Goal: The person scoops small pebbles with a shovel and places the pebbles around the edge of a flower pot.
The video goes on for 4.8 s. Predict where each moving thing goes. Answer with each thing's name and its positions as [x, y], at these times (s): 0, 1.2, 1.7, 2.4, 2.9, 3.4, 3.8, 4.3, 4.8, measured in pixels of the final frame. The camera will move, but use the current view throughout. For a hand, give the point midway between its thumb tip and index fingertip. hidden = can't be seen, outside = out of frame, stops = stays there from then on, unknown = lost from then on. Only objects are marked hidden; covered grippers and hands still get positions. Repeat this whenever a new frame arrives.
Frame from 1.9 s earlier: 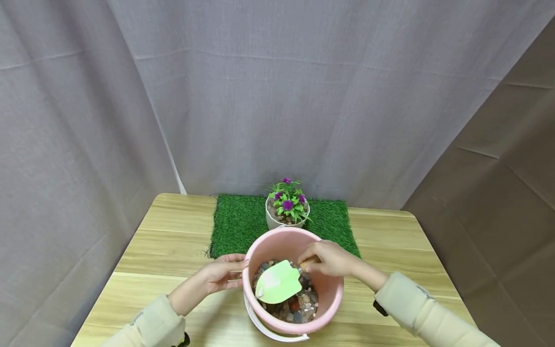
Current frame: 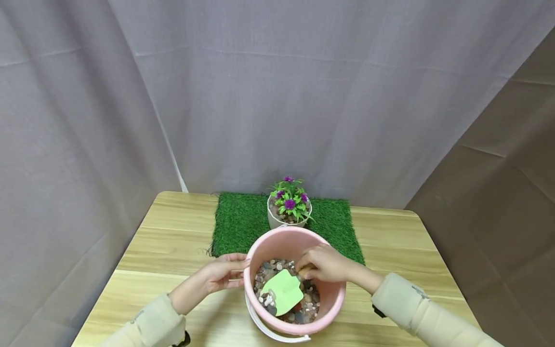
light green shovel with wooden handle: [287, 287] [307, 245] [332, 234] [348, 231] [336, 236] [322, 231] [312, 226] [305, 221] [302, 219]
right hand: [308, 275] [334, 239] [357, 233] [374, 231] [360, 236] [345, 234] [333, 229] [326, 221] [322, 219]

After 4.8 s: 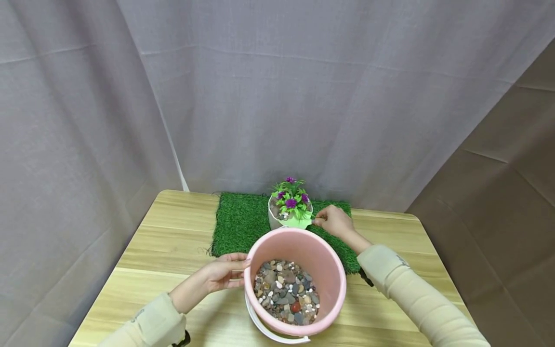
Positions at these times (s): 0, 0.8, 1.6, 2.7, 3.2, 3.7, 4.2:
light green shovel with wooden handle: [303, 220] [304, 216] [327, 218] [311, 261] [311, 273] [301, 287] [285, 291]
right hand: [323, 220] [325, 214] [351, 216] [336, 256] [331, 259] [322, 273] [313, 282]

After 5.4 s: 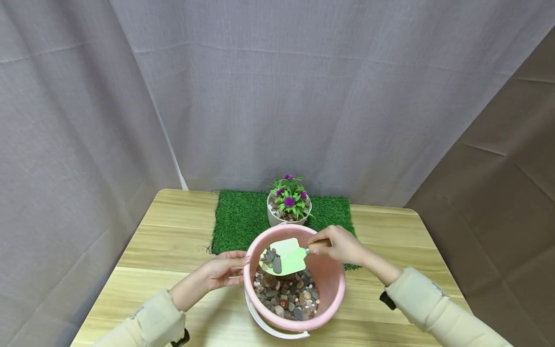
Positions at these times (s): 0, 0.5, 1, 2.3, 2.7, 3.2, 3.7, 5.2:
light green shovel with wooden handle: [291, 255] [304, 240] [320, 218] [331, 195] [326, 193] [314, 192] [308, 189] [328, 186]
right hand: [318, 247] [331, 235] [348, 215] [353, 195] [348, 195] [335, 191] [327, 187] [352, 186]

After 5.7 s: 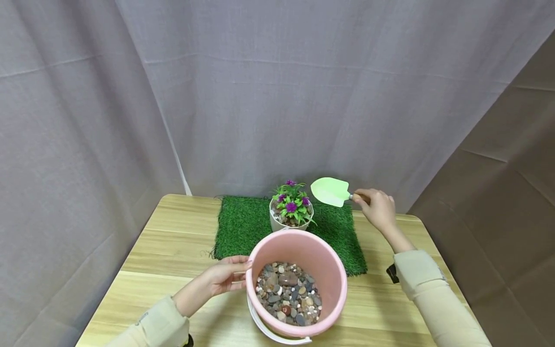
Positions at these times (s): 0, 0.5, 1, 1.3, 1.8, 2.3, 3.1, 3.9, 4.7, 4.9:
light green shovel with wooden handle: [336, 193] [326, 213] [308, 240] [312, 256] [313, 276] [311, 287] [292, 296] [287, 275] [297, 246] [297, 238]
right hand: [361, 195] [353, 214] [334, 236] [333, 247] [329, 266] [330, 277] [313, 288] [313, 266] [325, 242] [325, 235]

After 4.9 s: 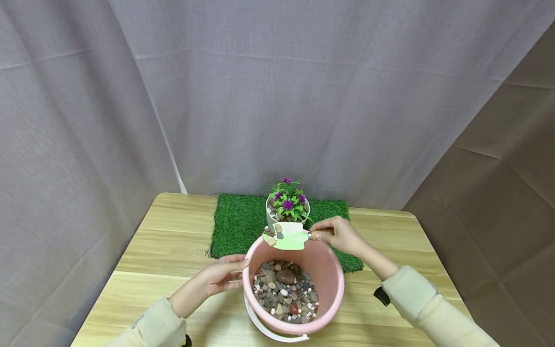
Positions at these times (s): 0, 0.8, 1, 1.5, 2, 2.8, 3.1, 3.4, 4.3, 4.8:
light green shovel with wooden handle: [294, 236] [327, 223] [335, 226] [338, 239] [317, 230] [296, 220] [292, 215] [289, 210] [297, 217] [299, 255]
right hand: [322, 233] [354, 224] [361, 227] [362, 238] [339, 232] [318, 219] [314, 212] [312, 207] [325, 217] [324, 246]

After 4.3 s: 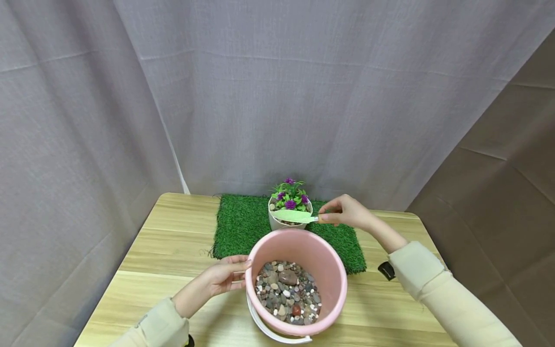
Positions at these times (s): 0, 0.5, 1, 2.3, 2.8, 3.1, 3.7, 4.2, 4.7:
light green shovel with wooden handle: [299, 217] [301, 255] [297, 277] [286, 287] [288, 279] [292, 267] [311, 239] [333, 228] [342, 228]
right hand: [328, 217] [327, 246] [319, 267] [312, 274] [316, 266] [320, 257] [340, 236] [361, 227] [368, 229]

